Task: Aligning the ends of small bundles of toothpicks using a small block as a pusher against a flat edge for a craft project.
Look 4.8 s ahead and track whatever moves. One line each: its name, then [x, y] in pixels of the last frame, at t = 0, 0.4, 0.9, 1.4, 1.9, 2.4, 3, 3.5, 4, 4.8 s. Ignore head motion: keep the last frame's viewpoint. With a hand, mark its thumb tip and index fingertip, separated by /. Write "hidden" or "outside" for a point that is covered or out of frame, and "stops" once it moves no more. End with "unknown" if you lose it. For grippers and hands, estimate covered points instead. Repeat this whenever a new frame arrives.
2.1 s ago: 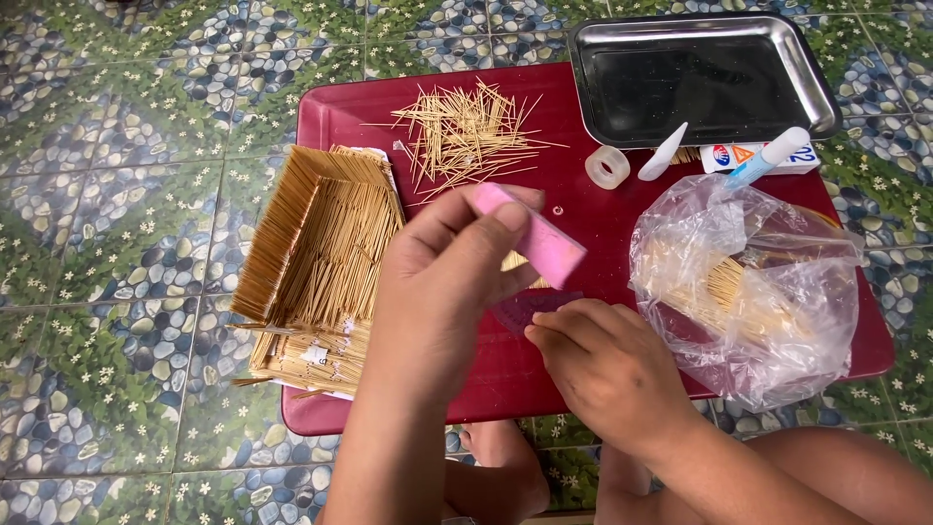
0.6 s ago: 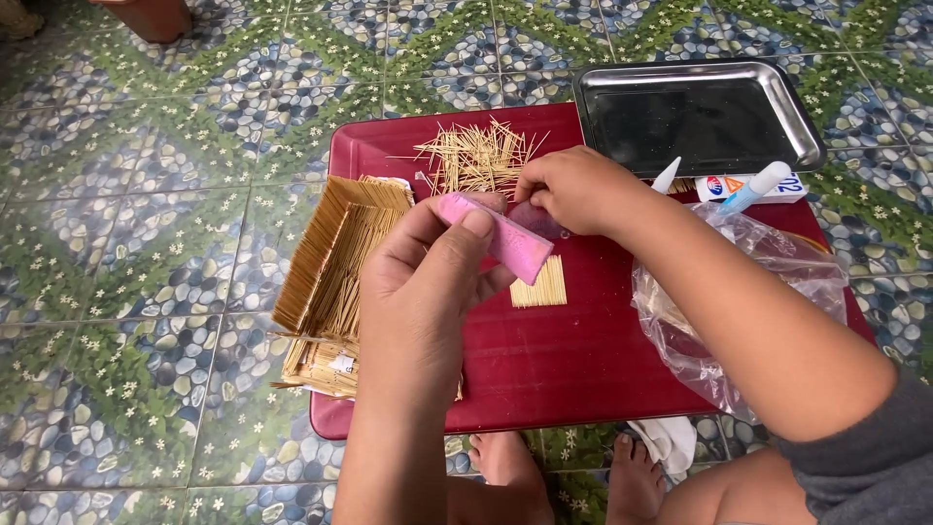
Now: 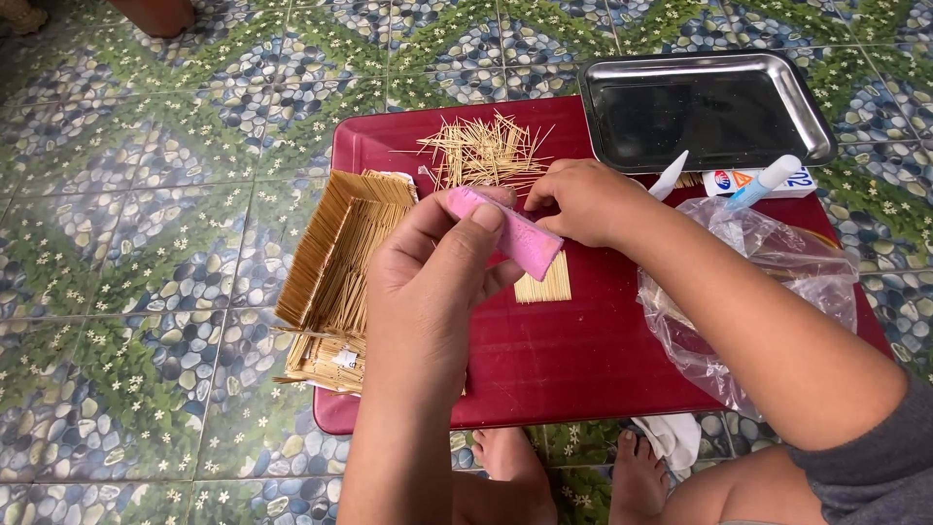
pink block: [507, 232] [508, 232] [508, 234] [504, 232] [555, 246] [660, 297] [656, 263] [655, 259] [639, 279] [648, 272]
purple protractor: [539, 223] [545, 228] [553, 233] [561, 239] [556, 235] stops
wooden toothpick: hidden hidden hidden hidden hidden hidden hidden [584, 271] [588, 268] [602, 287]
left hand: [488, 213]/[509, 200] [487, 213]/[507, 201] [488, 213]/[508, 203] [487, 211]/[507, 202] [544, 233]/[559, 221] [668, 296]/[669, 294] [583, 278]/[580, 228] [582, 278]/[595, 278] [597, 288]/[594, 282] [605, 298]/[609, 305]
right hand: [531, 227]/[527, 211] [523, 231]/[521, 212] [524, 232]/[519, 215] [533, 225]/[523, 201] [752, 190]/[737, 168] [659, 340]/[633, 268] [656, 282]/[626, 246] [654, 277]/[626, 252] [634, 298]/[616, 275] [645, 286]/[626, 257]

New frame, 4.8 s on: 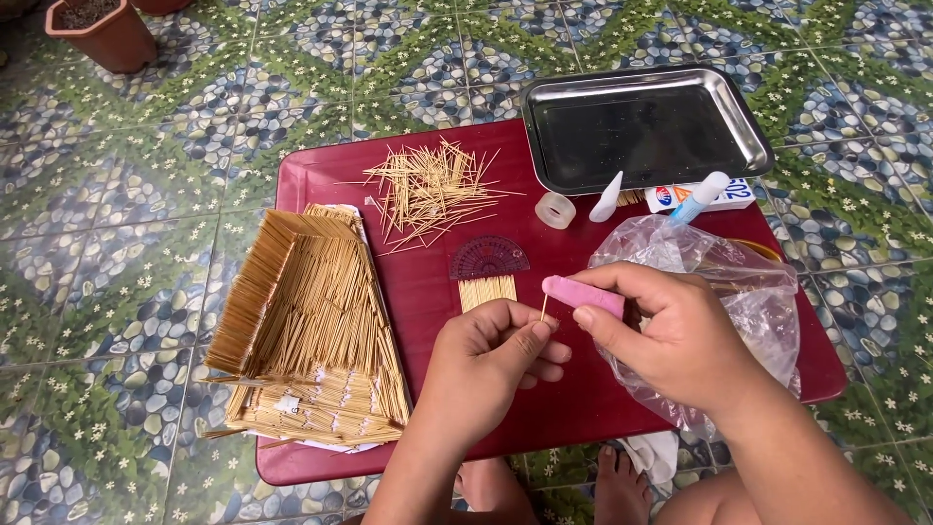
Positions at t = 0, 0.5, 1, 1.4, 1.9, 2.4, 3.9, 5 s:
pink block: [583, 298] [606, 291] [598, 277] [591, 300] [609, 280] [589, 308] [576, 312] [588, 325]
left hand: [546, 325]/[552, 331] [537, 319]/[545, 324] [542, 331]/[562, 341] [535, 331]/[560, 351] [544, 330]/[561, 337] [546, 331]/[552, 335] [546, 332]/[548, 343] [541, 327]/[551, 332]
right hand: [580, 312]/[562, 283] [615, 294]/[572, 298] [589, 287]/[576, 258] [580, 318]/[563, 291] [598, 293]/[594, 266] [580, 314]/[563, 290] [572, 320]/[547, 299] [554, 371]/[551, 277]

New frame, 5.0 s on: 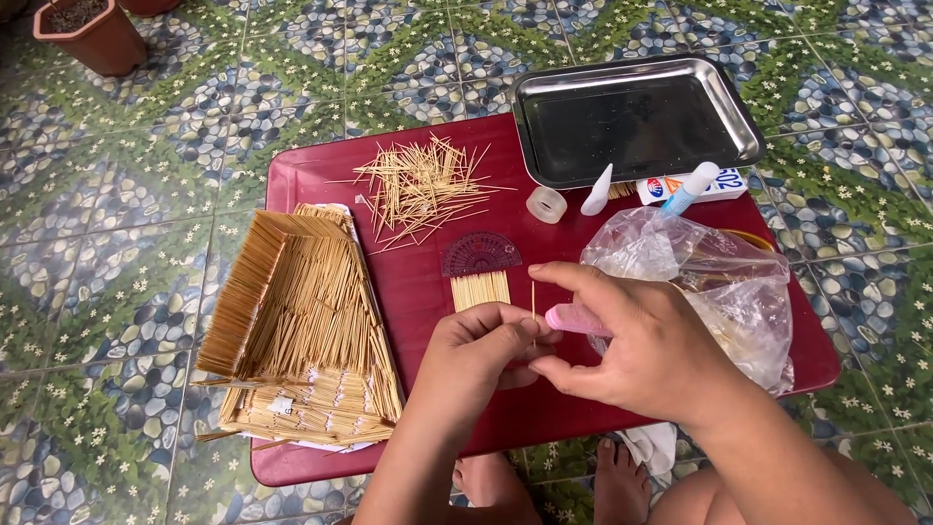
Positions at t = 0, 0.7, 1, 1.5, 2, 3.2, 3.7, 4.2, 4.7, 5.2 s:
pink block: [579, 319] [579, 319] [581, 316] [563, 304] [538, 296] [644, 286] [655, 287] [676, 276] [720, 293] [584, 297]
wooden toothpick: [534, 309] [541, 319] [543, 320] [536, 302] [516, 290] [513, 297] [513, 297] [513, 297] [513, 297] hidden
left hand: [532, 323]/[543, 327] [539, 330]/[543, 334] [543, 327]/[542, 336] [474, 289]/[470, 267] [465, 291]/[463, 271] [462, 291]/[469, 273] [468, 292]/[472, 276] [469, 295]/[477, 276] [498, 299]/[505, 283] [536, 308]/[534, 306]
right hand: [546, 367]/[540, 272] [553, 365]/[544, 284] [554, 366]/[548, 283] [538, 340]/[535, 272] [529, 317]/[524, 267] [650, 305]/[657, 316] [662, 305]/[668, 308] [670, 281]/[694, 299] [707, 309]/[737, 343] [554, 307]/[577, 329]

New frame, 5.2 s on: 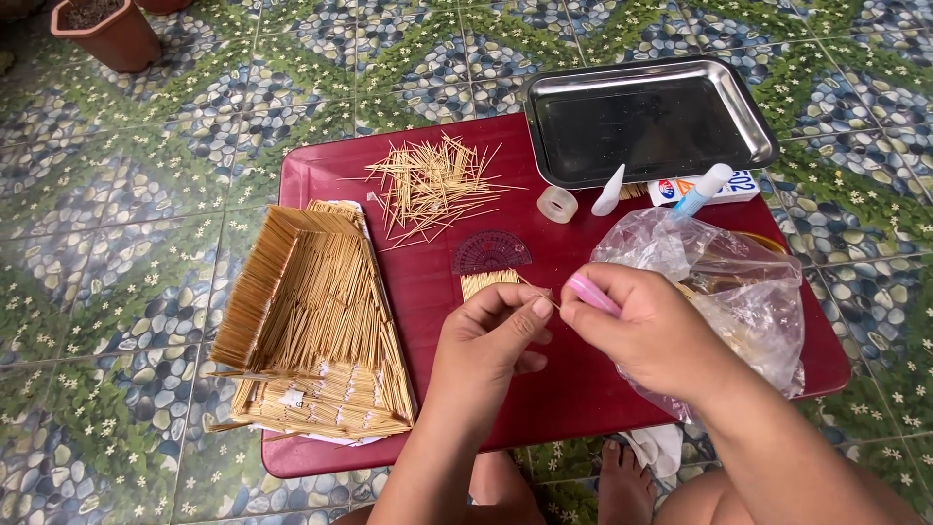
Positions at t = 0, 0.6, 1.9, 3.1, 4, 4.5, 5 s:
pink block: [595, 296] [579, 300] [609, 265] [607, 273] [586, 285] [606, 277] [604, 281]
left hand: [547, 306]/[545, 304] [547, 319]/[551, 316] [536, 326]/[560, 340] [542, 317]/[545, 324] [551, 331]/[544, 327] [553, 329]/[542, 330] [539, 318]/[542, 316]
right hand: [564, 306]/[587, 328] [565, 314]/[550, 295] [590, 272]/[595, 259] [591, 282]/[586, 263] [571, 301]/[565, 281] [591, 289]/[592, 275] [584, 281]/[578, 274]

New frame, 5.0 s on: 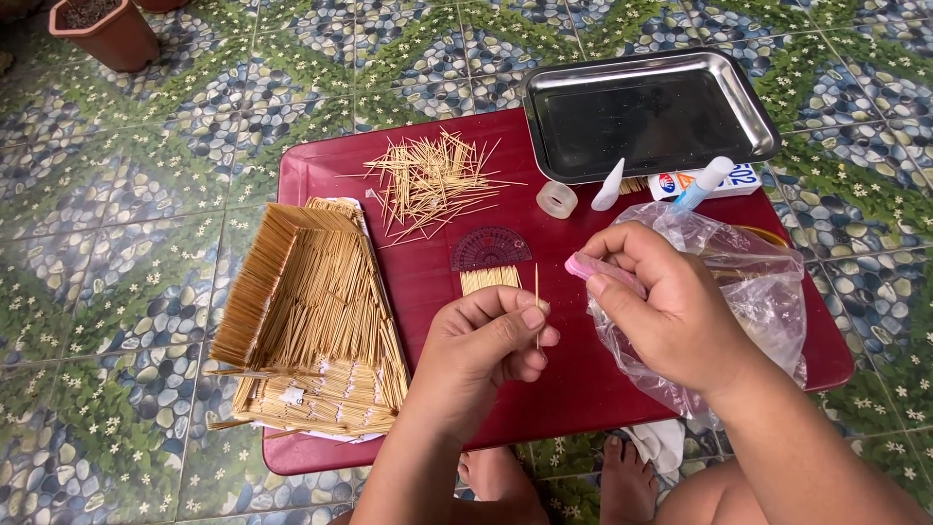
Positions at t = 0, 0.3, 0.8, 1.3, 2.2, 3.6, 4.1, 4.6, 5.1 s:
pink block: [604, 276] [601, 276] [609, 285] [590, 313] [584, 306] [549, 299] [553, 296] [670, 277] [690, 270]
wooden toothpick: [536, 298] [532, 301] [532, 302] [551, 309] [519, 277] [523, 289] [517, 289] hidden hidden
left hand: [539, 313]/[542, 311] [534, 310]/[541, 310] [530, 308]/[541, 308] [548, 314]/[557, 315] [525, 293]/[522, 292] [465, 281]/[464, 264] stops
right hand: [584, 276]/[577, 269] [583, 280]/[574, 266] [576, 307]/[572, 258] [557, 344]/[553, 264] [544, 315]/[546, 314] [542, 309]/[530, 292] [548, 313]/[529, 288] [667, 294]/[676, 296] [683, 285]/[707, 303]

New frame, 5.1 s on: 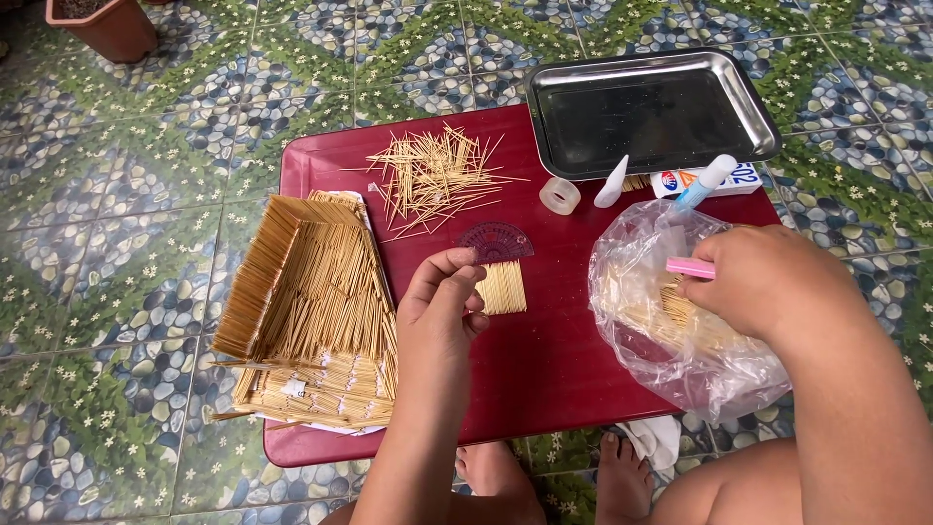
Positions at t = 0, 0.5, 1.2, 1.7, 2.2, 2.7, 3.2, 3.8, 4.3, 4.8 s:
pink block: [692, 267] [671, 260] [577, 282] [574, 294] [588, 261] [596, 266] [581, 282] [586, 295] [594, 279] [577, 277]
wooden toothpick: hidden [600, 262] [541, 300] [545, 297] [543, 299] [538, 292] [544, 288] [535, 290] [548, 304] [535, 301]
left hand: [468, 272]/[471, 258] [534, 290]/[540, 275] [555, 310]/[547, 302] [553, 314]/[551, 303] [546, 309]/[548, 309] [535, 304]/[552, 309] [536, 304]/[536, 310] [546, 306]/[544, 314] [553, 314]/[557, 326] [532, 305]/[551, 321]
right hand: [685, 282]/[708, 300] [633, 282]/[631, 283] [571, 288]/[556, 274] [571, 303]/[556, 283] [571, 273]/[570, 249] [583, 279]/[580, 258] [590, 281]/[554, 250] [570, 300]/[554, 290] [584, 290]/[575, 272] [561, 288]/[558, 272]

